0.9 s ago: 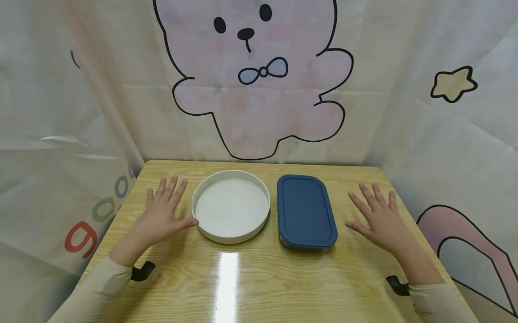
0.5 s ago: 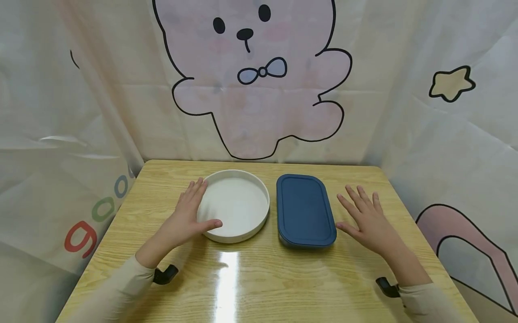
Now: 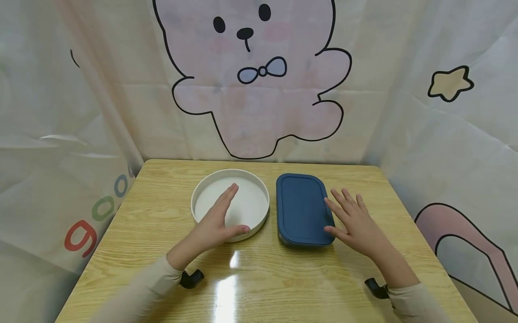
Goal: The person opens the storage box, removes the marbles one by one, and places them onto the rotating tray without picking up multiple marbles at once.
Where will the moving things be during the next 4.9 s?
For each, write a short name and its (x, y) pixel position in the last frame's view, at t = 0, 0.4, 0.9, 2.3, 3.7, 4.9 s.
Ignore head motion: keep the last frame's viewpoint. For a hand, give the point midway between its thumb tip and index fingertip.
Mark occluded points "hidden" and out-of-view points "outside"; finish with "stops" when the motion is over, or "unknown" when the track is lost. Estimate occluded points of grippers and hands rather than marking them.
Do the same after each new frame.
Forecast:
blue storage box lid: (305, 209) (305, 209) (305, 209) (304, 209) (307, 205) (356, 182)
left hand: (247, 207) (273, 216) (291, 223) (291, 225) (294, 226) (295, 227)
right hand: (330, 216) (319, 223) (316, 227) (305, 239) (312, 237) (392, 193)

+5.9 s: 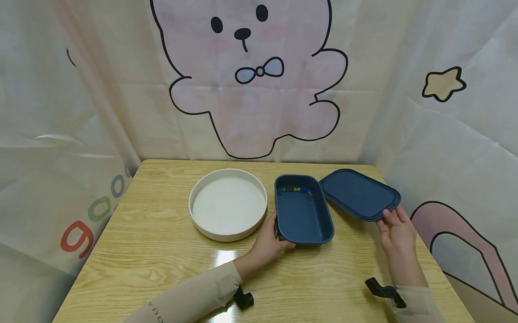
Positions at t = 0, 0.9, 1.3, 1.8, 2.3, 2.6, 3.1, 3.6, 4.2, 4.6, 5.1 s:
blue storage box lid: (359, 194) (353, 203) stops
left hand: (293, 226) (293, 226) (291, 227) (290, 222) (291, 212) (270, 203) (222, 196) (200, 200) (197, 206) (199, 210) (200, 211)
right hand: (396, 207) (386, 226) (390, 224) (381, 207) (364, 186) (352, 175) (321, 161) (293, 166) (283, 187) (282, 192) (284, 187)

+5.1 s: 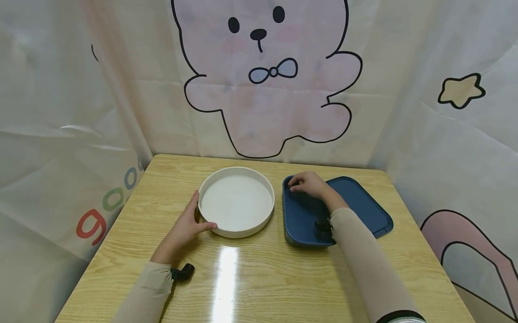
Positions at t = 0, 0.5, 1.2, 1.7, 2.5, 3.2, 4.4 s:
brownish glass marble: hidden (279, 158) (228, 160) (218, 177) (224, 190) stops
right hand: (292, 188) (282, 159) (231, 160) (221, 177) (223, 182) (269, 166) (295, 189)

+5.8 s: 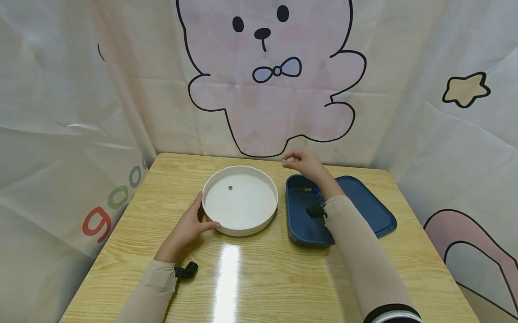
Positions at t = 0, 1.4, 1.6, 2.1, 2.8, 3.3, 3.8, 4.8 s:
pale green glass marble: (283, 162) (234, 181) (234, 183) (236, 190) stops
right hand: (285, 162) (236, 180) (236, 184) (239, 170) (290, 165) (300, 183) (299, 190) (297, 176)

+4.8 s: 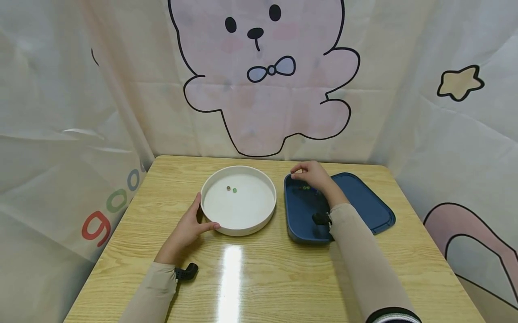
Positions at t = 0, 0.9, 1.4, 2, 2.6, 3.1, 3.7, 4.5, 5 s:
amber glass marble: (291, 174) (242, 163) (235, 176) (232, 187) stops
right hand: (294, 174) (244, 164) (237, 176) (236, 180) (263, 158) (296, 165) (306, 178) (304, 188) (303, 191)

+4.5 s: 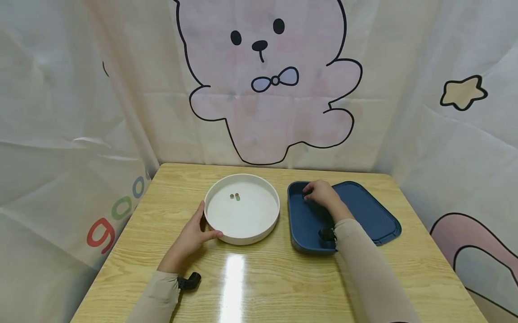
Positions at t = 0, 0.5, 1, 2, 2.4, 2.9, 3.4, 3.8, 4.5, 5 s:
red glass marble: hidden (304, 198) (297, 183) (245, 178) (241, 184) (241, 192) stops
right hand: (307, 196) (306, 199) (299, 183) (247, 177) (243, 183) (242, 185) (272, 161) (303, 168) (313, 189) (313, 194)

